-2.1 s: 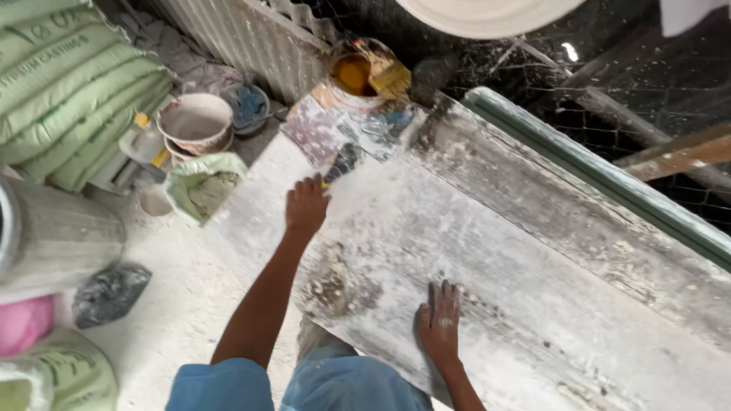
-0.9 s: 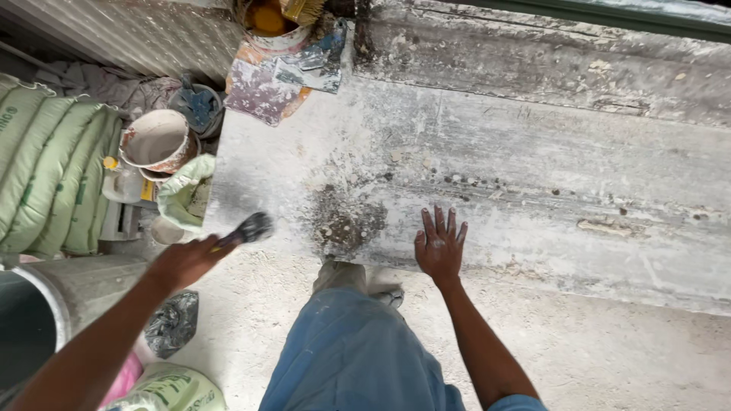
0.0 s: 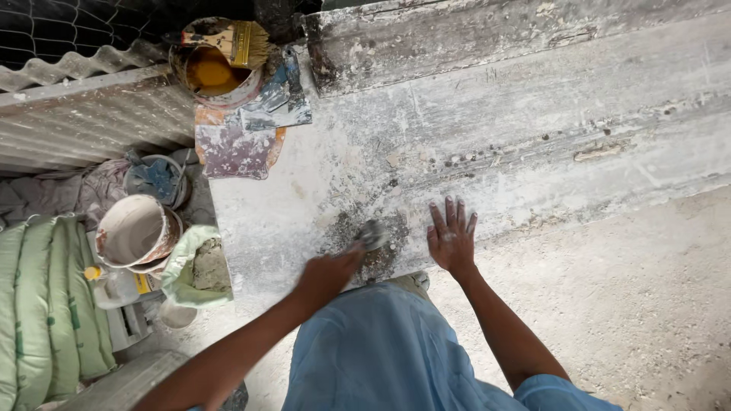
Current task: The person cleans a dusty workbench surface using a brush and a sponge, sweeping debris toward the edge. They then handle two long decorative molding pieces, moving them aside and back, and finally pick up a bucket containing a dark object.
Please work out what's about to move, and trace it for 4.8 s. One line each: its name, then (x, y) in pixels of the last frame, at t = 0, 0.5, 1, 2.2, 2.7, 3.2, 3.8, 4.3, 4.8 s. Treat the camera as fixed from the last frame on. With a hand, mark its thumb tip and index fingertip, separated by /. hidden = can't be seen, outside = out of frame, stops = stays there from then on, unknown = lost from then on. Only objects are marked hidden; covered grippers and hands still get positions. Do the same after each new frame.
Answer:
putty knife with purple and yellow handle: (365, 240) (335, 233) (343, 209) (373, 191) (555, 180) (649, 140) (488, 192) (336, 255) (291, 178)
left hand: (344, 266)/(357, 249) (310, 259)/(332, 241) (323, 229)/(338, 219) (335, 217)/(350, 208) (519, 191)/(506, 193) (597, 164)/(601, 155) (450, 229)/(440, 215) (321, 280)/(334, 264) (289, 196)/(294, 201)
right hand: (428, 227)/(431, 204) (429, 219)/(435, 196) (427, 218)/(433, 195) (463, 226)/(482, 207) (546, 215)/(572, 209) (564, 205)/(587, 194) (507, 190)/(522, 170) (461, 184)/(464, 170) (409, 194)/(409, 181)

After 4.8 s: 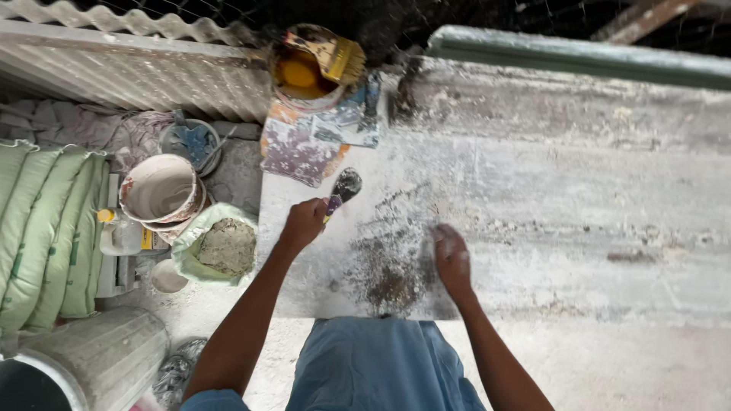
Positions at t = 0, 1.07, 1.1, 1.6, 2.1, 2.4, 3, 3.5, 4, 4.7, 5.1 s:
putty knife with purple and yellow handle: (340, 192) (327, 184) (324, 181) (312, 159) (311, 152) stops
orange plastic scraper: (337, 158) (274, 191) (272, 194) (289, 211) (288, 241) (300, 232) (277, 211) (330, 212) (344, 181) (340, 196) (415, 253)
left hand: (326, 203)/(329, 209) (239, 179)/(246, 194) (236, 186)/(244, 200) (264, 211)/(258, 219) (285, 232)/(275, 223) (291, 226)/(274, 214) (286, 202)/(277, 186) (335, 206)/(326, 189) (336, 179)/(327, 158) (335, 181)/(333, 162) (422, 265)/(430, 251)
right hand: (438, 237)/(441, 224) (342, 193)/(338, 177) (340, 191)/(337, 173) (306, 196)/(301, 172) (412, 237)/(411, 223) (448, 252)/(448, 237) (450, 241)/(453, 226) (450, 241)/(457, 226) (449, 246)/(458, 229) (447, 248)/(457, 232) (437, 263)/(447, 244)

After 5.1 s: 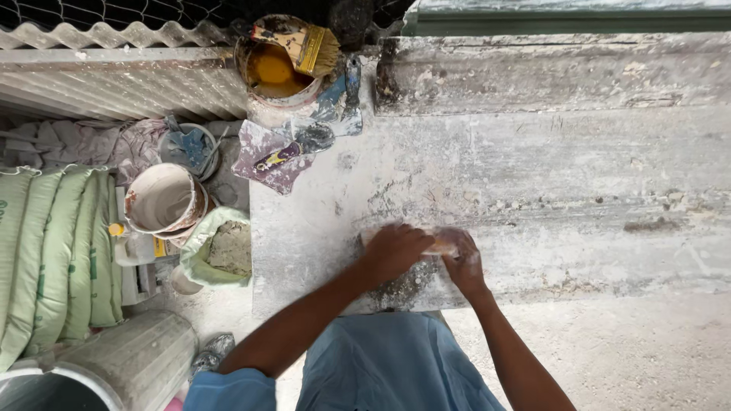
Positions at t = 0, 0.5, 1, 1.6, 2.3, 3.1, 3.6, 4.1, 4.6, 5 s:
putty knife with purple and yellow handle: (292, 148) (323, 184) (349, 213) (316, 225) (288, 242) (324, 245) (365, 183) (392, 170) (415, 190) (421, 214)
orange plastic scraper: (413, 242) (436, 200) (444, 200) (442, 197) (439, 199) (452, 197) (448, 193) (456, 193) (471, 197) (490, 194)
left hand: (422, 255)/(429, 239) (305, 209)/(312, 192) (329, 246)/(338, 221) (301, 247)/(312, 227) (273, 262)/(285, 243) (317, 257)/(330, 237) (353, 200)/(356, 191) (373, 193)/(379, 181) (403, 200)/(409, 189) (399, 218)/(408, 210)
right hand: (440, 249)/(447, 229) (456, 229)/(463, 215) (453, 231)/(463, 210) (457, 236)/(461, 210) (459, 233)/(458, 209) (460, 231)/(465, 208) (463, 236)/(464, 207) (462, 233)/(469, 205) (470, 226)/(478, 208) (496, 227)/(494, 221)

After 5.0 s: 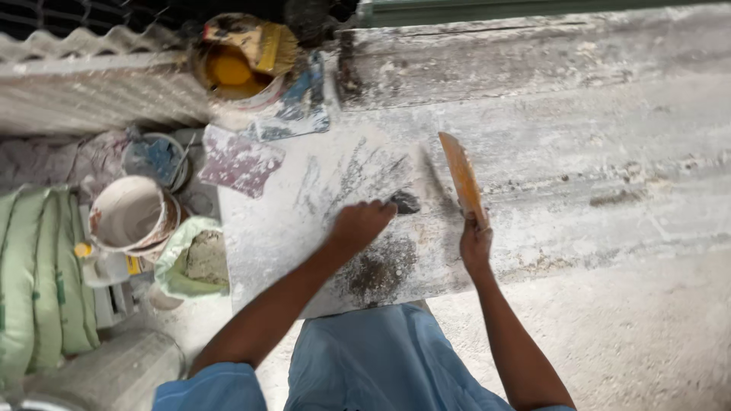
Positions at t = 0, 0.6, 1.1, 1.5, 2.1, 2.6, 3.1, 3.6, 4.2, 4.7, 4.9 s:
putty knife with purple and yellow handle: (395, 205) (259, 147) stops
orange plastic scraper: (463, 180) (344, 222) (256, 234) (323, 171) (404, 147) (452, 123) (483, 167) (324, 261) (294, 248) (310, 233) (318, 265)
left hand: (375, 212)/(383, 203) (299, 179)/(298, 172) (285, 235)/(271, 226) (335, 181)/(319, 172) (378, 160)/(371, 150) (444, 151)/(445, 134) (484, 189)/(476, 187) (343, 272)/(334, 275) (293, 252)/(281, 241) (301, 230)/(301, 215) (302, 243)/(300, 224)
right hand: (471, 212)/(469, 206) (370, 205)/(378, 188) (374, 204)/(372, 189) (456, 203)/(456, 194) (503, 191)/(502, 177) (528, 189)/(533, 171) (534, 194)/(540, 172) (554, 234)/(567, 213) (593, 289)/(597, 278) (496, 263)/(492, 247) (494, 265)/(488, 249)

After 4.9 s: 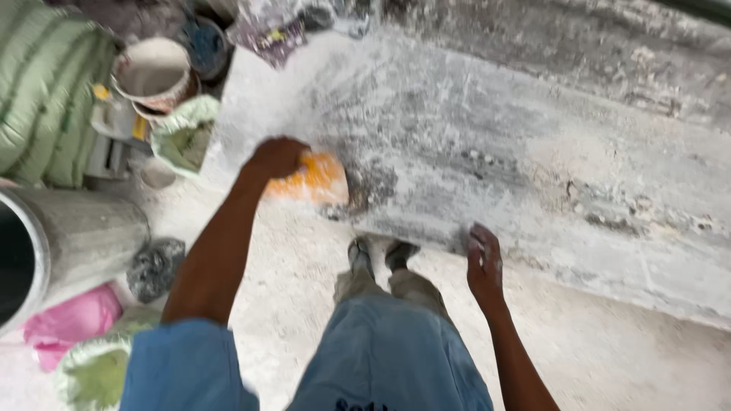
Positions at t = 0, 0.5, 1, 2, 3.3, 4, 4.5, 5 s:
orange plastic scraper: (306, 179) (317, 153) (405, 183) (408, 191) (621, 199) (603, 138) (707, 161) (556, 211)
left hand: (299, 151)/(306, 134) (301, 153)/(303, 144) (404, 179)/(405, 158) (411, 190)/(402, 192) (634, 182)/(621, 166) (595, 145)/(589, 141) (700, 174)/(686, 168) (565, 202)/(546, 198)
right hand: (472, 245)/(473, 229) (485, 248)/(485, 235) (504, 266)/(491, 268) (654, 296)/(627, 287) (635, 257)/(652, 246) (670, 245)/(689, 232) (715, 238)/(724, 221) (715, 242)/(720, 219)

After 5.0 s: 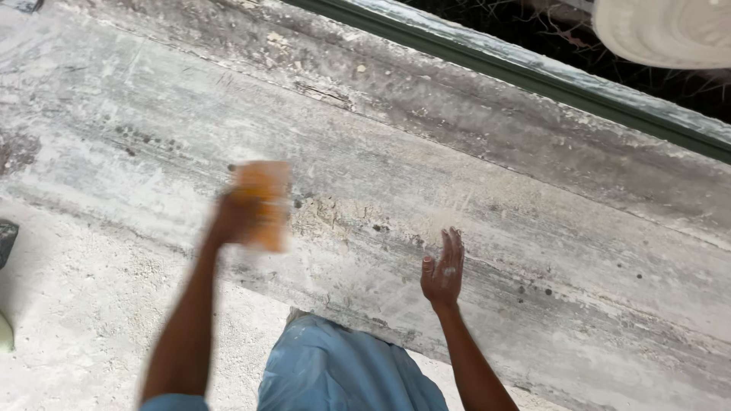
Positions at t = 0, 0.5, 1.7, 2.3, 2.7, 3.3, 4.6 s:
orange plastic scraper: (262, 205) (351, 210) (349, 303) (503, 362) (553, 360) (347, 264) (478, 214)
left hand: (261, 195)/(257, 192) (340, 203)/(343, 191) (337, 310)/(356, 315) (492, 368)/(508, 372) (552, 372)/(569, 366) (349, 261)/(344, 250) (486, 205)/(472, 207)
right hand: (429, 254)/(444, 231) (519, 298)/(552, 292) outside outside outside (574, 367)/(594, 355) (586, 335)/(605, 321)

